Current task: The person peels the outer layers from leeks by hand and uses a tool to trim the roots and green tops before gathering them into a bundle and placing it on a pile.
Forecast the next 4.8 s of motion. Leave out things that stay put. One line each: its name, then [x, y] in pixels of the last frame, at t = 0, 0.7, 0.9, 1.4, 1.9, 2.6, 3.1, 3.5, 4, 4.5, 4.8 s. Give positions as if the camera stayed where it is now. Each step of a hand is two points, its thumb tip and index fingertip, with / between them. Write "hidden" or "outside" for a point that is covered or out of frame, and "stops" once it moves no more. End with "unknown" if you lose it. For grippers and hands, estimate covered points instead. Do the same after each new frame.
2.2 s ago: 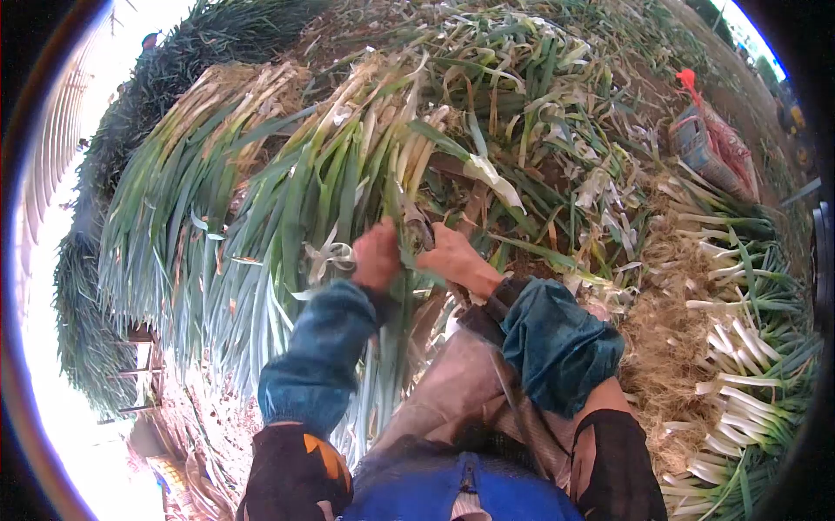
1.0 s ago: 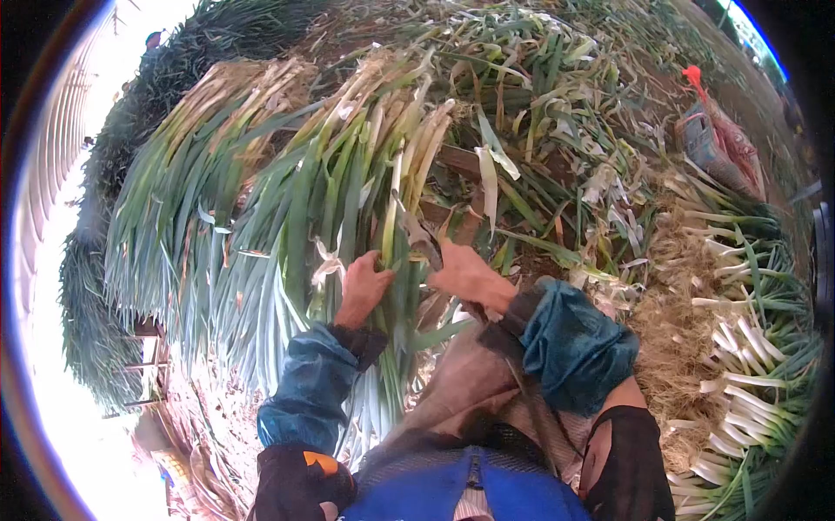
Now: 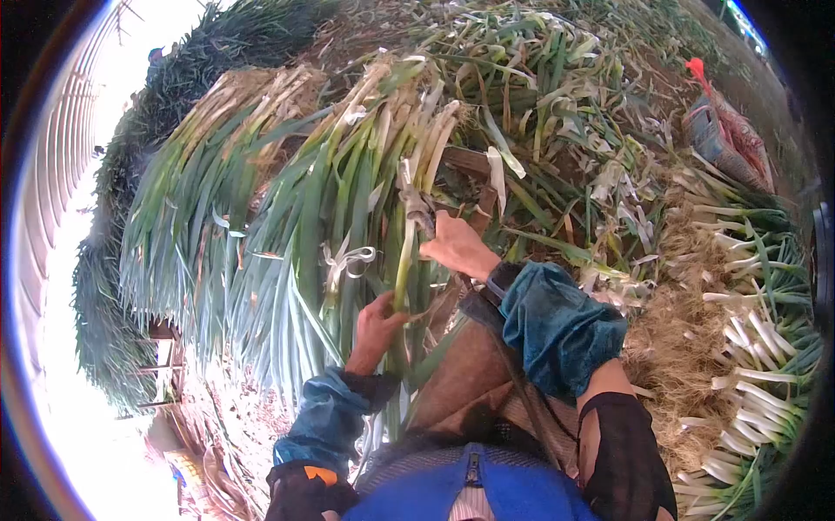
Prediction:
metal air-gun peeling tool with hose: [420, 212] [439, 224] [442, 226] [440, 255] [445, 253] [441, 227] [430, 220] [429, 218] [431, 263] [452, 223] [455, 227]
slender leek: [399, 292] [444, 232] [444, 232] [444, 232] [444, 232] [444, 232] [444, 232] [444, 232] hidden hidden hidden
thick leek: hidden [403, 214] [399, 212] [405, 246] [412, 235] [402, 285] [401, 292] [413, 278] [451, 296] [445, 269] [445, 269]
left hand: [404, 316]/[397, 294] [410, 212]/[399, 201] [402, 216]/[398, 206] [413, 249]/[413, 245] [423, 230]/[405, 222] [407, 297]/[403, 291] [407, 305]/[402, 299] [411, 292]/[405, 286] [466, 303]/[467, 301] [424, 203]/[420, 193] [422, 213]/[410, 206]
right hand: [425, 250]/[440, 237] [441, 257]/[455, 240] [447, 260]/[462, 243] [452, 296]/[466, 271] [453, 295]/[469, 274] [444, 261]/[462, 251] [436, 255]/[451, 244] [436, 260]/[452, 235] [447, 292]/[455, 287] [460, 260]/[475, 247] [462, 261]/[477, 250]

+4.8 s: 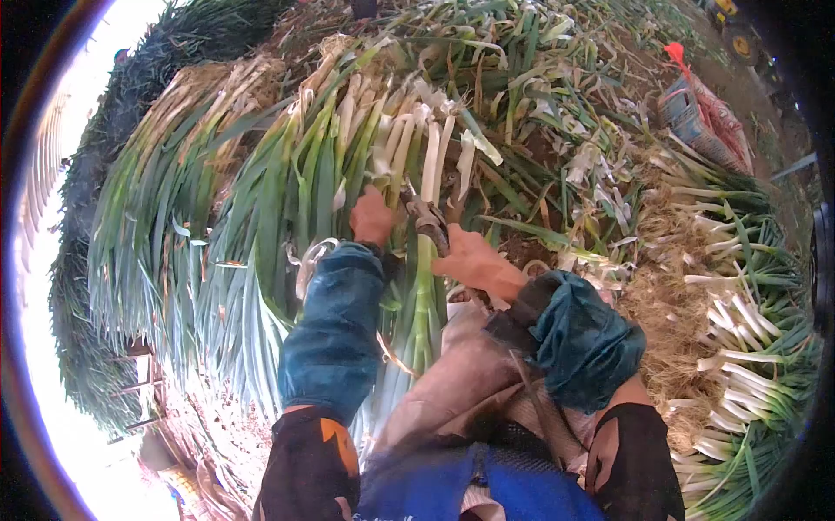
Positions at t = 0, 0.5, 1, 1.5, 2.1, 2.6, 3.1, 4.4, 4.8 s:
metal air-gun peeling tool with hose: [429, 224] [439, 210] [424, 247] [426, 251] [435, 228] [425, 218] [431, 213] [393, 234] [391, 249]
leek: [389, 215] [390, 228] [385, 242] [383, 239] [391, 230] [389, 235] [390, 274] hidden hidden
leek: hidden hidden hidden hidden hidden hidden hidden [346, 211] [374, 230]
left hand: [391, 207]/[377, 200] [379, 32]/[378, 16] [392, 249]/[389, 237] [374, 231]/[376, 221] [377, 177]/[374, 169] [394, 229]/[388, 220] [396, 280]/[392, 262] [349, 223]/[332, 216] [374, 223]/[366, 221]
right hand: [439, 262]/[454, 247] [445, 253]/[456, 245] [434, 297]/[447, 269] [442, 299]/[455, 275] [448, 266]/[460, 248] [427, 251]/[444, 233] [435, 247]/[454, 227] [412, 284]/[422, 250] [410, 296]/[421, 263]

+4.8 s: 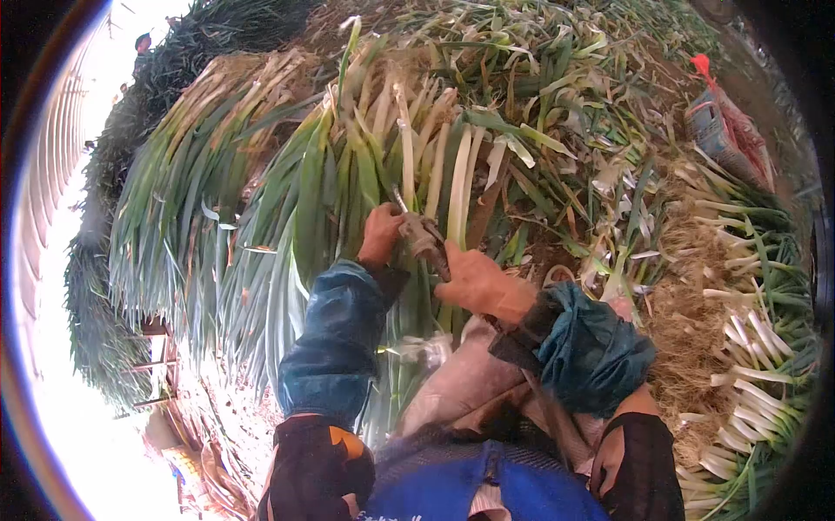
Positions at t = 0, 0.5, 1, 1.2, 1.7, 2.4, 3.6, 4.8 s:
metal air-gun peeling tool with hose: [424, 241] [434, 222] [420, 212] [415, 209] [459, 193] [434, 217] [435, 251] [408, 212]
leek: [406, 224] [392, 242] [389, 279] [388, 286] [421, 250] hidden hidden hidden
thick leek: hidden hidden hidden hidden [378, 189] [378, 189] [400, 256] [383, 311]
left hand: [407, 217]/[398, 215] [396, 248]/[394, 229] [394, 296]/[397, 272] [393, 302]/[396, 276] [360, 180]/[341, 163] [373, 192]/[365, 179] [396, 275]/[402, 264] [391, 326]/[403, 297]
right hand: [440, 288]/[452, 257] [444, 264]/[462, 241] [428, 255]/[447, 233] [422, 249]/[438, 226] [463, 231]/[478, 215] [444, 256]/[459, 238] [455, 303]/[456, 270] [420, 254]/[438, 235]

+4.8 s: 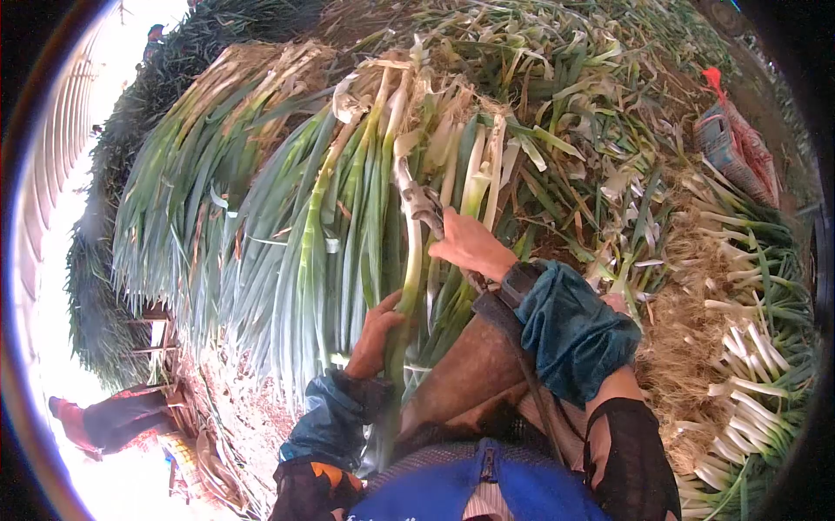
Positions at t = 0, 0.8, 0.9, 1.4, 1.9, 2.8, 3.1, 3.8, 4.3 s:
metal air-gun peeling tool with hose: [423, 208] [463, 202] [448, 206] [397, 254] [396, 281] [399, 228] [397, 235] [417, 211] [445, 194]
thick leek: [406, 302] [427, 247] [427, 247] [427, 247] [427, 247] [427, 247] [427, 247] [427, 247] hidden
leek: [313, 221] [313, 221] [313, 200] [336, 209] [349, 237] [370, 286] [371, 270] [382, 281] [411, 244]
left hand: [402, 320]/[413, 292] [350, 185]/[349, 181] [325, 190]/[321, 187] [343, 206]/[335, 198] [355, 245]/[352, 224] [381, 298]/[381, 284] [381, 279]/[379, 264] [388, 290]/[394, 279] [387, 188]/[386, 181]
right hand: [433, 250]/[451, 232] [464, 240]/[482, 217] [454, 247]/[470, 225] [416, 304]/[427, 264] [420, 334]/[423, 282] [409, 267]/[424, 241] [414, 278]/[428, 246] [425, 248]/[441, 230] [446, 234]/[463, 214]

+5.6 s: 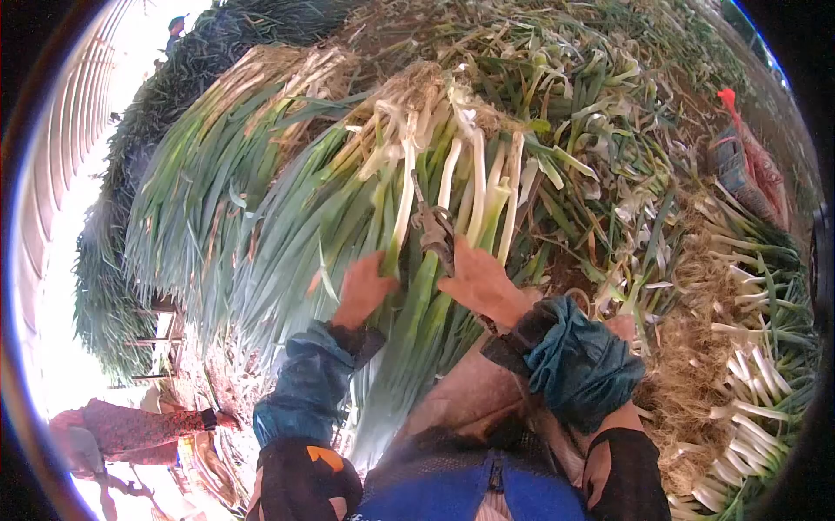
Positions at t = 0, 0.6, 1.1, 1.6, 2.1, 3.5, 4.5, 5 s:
metal air-gun peeling tool with hose: [434, 232] [430, 206] [463, 213] [431, 216] [445, 216] [412, 238] [437, 231] [427, 241]
leek: [390, 260] [404, 299] [418, 310] [420, 295] [427, 247] hidden hidden hidden
leek: hidden hidden hidden hidden [334, 196] [410, 327] [435, 254] hidden
leek: hidden hidden hidden hidden hidden hidden [403, 215] [380, 210]
left hand: [395, 282]/[385, 254] [406, 317]/[401, 288] [416, 333]/[416, 302] [423, 312]/[423, 287] [352, 197]/[345, 191] [414, 344]/[400, 334] [405, 214]/[389, 216] [387, 208]/[375, 201]
right hand: [445, 280]/[462, 256] [437, 246]/[456, 230] [469, 253]/[484, 242] [440, 264]/[457, 237] [450, 259]/[468, 239] [421, 279]/[437, 255] [444, 273]/[460, 254] [434, 290]/[451, 268]

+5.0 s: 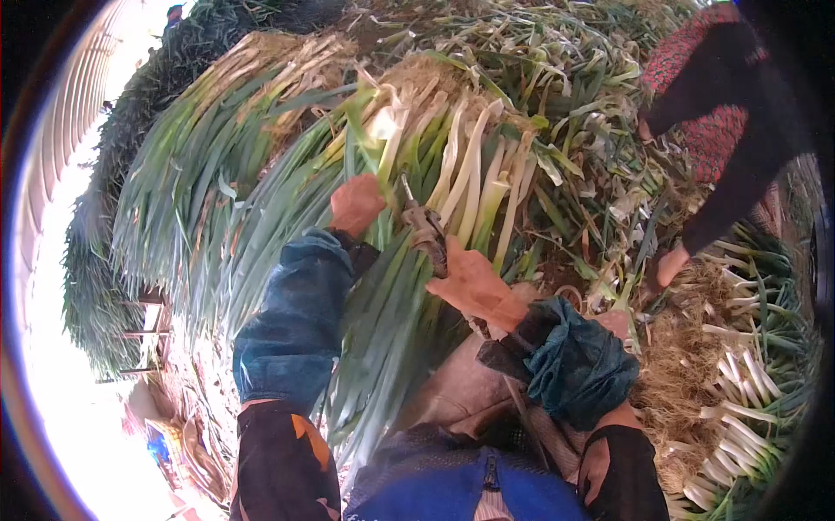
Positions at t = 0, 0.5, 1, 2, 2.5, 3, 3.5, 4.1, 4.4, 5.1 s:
metal air-gun peeling tool with hose: [425, 234] [443, 227] [468, 201] [451, 214] [426, 243] [422, 230] [431, 218] [459, 196] [438, 214] [430, 254]
leek: [376, 202] [395, 233] [434, 253] [433, 242] hidden hidden hidden hidden hidden hidden
leek: hidden hidden hidden [376, 176] [386, 229] [395, 291] [387, 266] [433, 250] [412, 247] hidden
leek: hidden hidden hidden hidden hidden hidden hidden hidden [334, 220] [365, 249]
left hand: [383, 200]/[371, 192] [400, 245]/[396, 229] [433, 268]/[434, 248] [380, 174]/[375, 170] [390, 244]/[376, 231] [404, 319]/[389, 296] [397, 286]/[380, 260] [433, 262]/[433, 248] [354, 228]/[336, 213] [382, 262]/[364, 232]
right hand: [433, 286]/[450, 263] [450, 271]/[469, 249] [468, 246]/[491, 226] [457, 261]/[473, 241] [436, 291]/[453, 260] [432, 276]/[452, 252] [439, 267]/[461, 240] [455, 238]/[478, 214] [442, 260]/[459, 237] [438, 297]/[453, 268]

